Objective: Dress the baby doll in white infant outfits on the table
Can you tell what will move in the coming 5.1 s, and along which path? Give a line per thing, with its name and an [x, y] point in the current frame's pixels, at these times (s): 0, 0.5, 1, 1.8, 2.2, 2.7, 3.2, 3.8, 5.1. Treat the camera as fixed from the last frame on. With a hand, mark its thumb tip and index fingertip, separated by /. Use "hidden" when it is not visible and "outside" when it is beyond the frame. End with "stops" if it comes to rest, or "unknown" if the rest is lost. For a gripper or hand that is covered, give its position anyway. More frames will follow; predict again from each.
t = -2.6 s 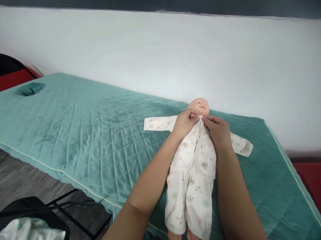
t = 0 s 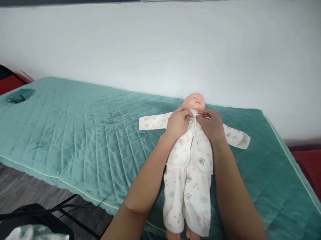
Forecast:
left hand: [187, 116]/[194, 119] [186, 115]/[195, 114] [193, 128]/[195, 126] [193, 128]/[194, 130] [194, 130]/[194, 131] [191, 130]/[192, 129] [191, 129]/[192, 129] [191, 129]/[191, 128] [198, 144]/[192, 142]
right hand: [197, 117]/[199, 115] [203, 115]/[203, 113] [196, 132]/[198, 130] [193, 133]/[197, 128] [191, 134]/[196, 129] [196, 129]/[197, 127] [195, 130]/[196, 129] [195, 128]/[197, 131] [201, 139]/[205, 148]

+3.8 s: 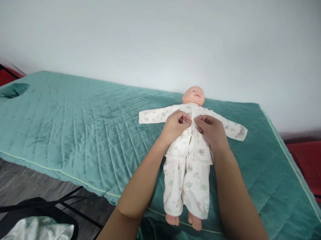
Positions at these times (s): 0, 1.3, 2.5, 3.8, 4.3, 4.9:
left hand: [191, 122]/[190, 120] [197, 134]/[191, 133] [196, 138]/[192, 136] [188, 137]/[189, 135] [191, 139]/[191, 133] [175, 116]/[175, 117]
right hand: [195, 120]/[196, 123] [201, 129]/[204, 138] [198, 127]/[195, 131] [192, 136]/[193, 132] [192, 134]/[191, 132] [214, 123]/[214, 124]

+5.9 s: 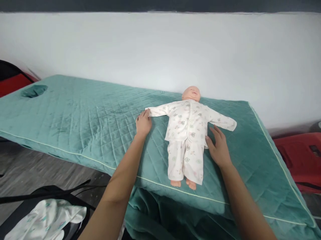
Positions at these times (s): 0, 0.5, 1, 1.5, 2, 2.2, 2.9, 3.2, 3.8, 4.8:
left hand: [149, 119]/[150, 110] [144, 115]/[146, 108] [155, 126]/[157, 116] [164, 162]/[171, 156] [168, 178]/[170, 177] [163, 182]/[166, 181] [184, 185]/[190, 175] [187, 178]/[190, 173] [183, 187]/[187, 182] [167, 143]/[167, 138]
right hand: [208, 137]/[211, 128] [213, 136]/[214, 130] [211, 140]/[210, 135] [196, 171]/[195, 165] [184, 176]/[179, 177] [188, 185]/[183, 186] [201, 186]/[200, 178] [201, 187]/[198, 187] [203, 193]/[200, 190] [215, 139]/[215, 137]

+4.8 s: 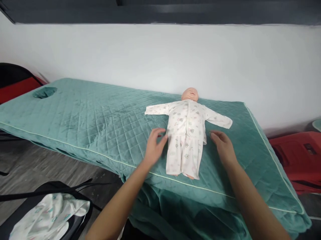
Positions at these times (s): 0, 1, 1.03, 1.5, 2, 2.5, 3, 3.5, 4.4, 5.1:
white printed baby pants: [184, 155] [184, 155] [184, 155] [184, 155] [184, 155] [184, 155] [184, 155] [185, 143] stops
left hand: [166, 137]/[167, 133] [167, 108]/[170, 109] [165, 107]/[168, 108] [150, 106]/[151, 104] [147, 106]/[147, 105] [159, 111]/[158, 106] [161, 139]/[166, 135] [170, 164]/[173, 159] [176, 167]/[180, 159] [181, 162]/[186, 158]
right hand: [211, 134]/[211, 133] [206, 113]/[206, 114] [207, 113]/[207, 114] [220, 119]/[221, 116] [226, 117]/[235, 114] [206, 121]/[215, 113] [196, 149]/[195, 141] [182, 161]/[179, 160] [194, 169]/[195, 162] [195, 168]/[191, 165]

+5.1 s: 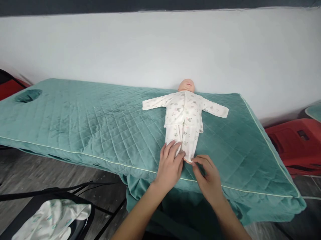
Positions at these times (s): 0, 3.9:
left hand: [180, 158]/[185, 154] [215, 155]/[231, 144]

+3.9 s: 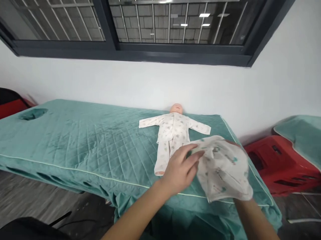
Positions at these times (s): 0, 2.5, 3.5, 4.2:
left hand: [192, 163]/[202, 152] [155, 119]/[159, 118] [172, 115]/[175, 114] [174, 118]/[176, 119]

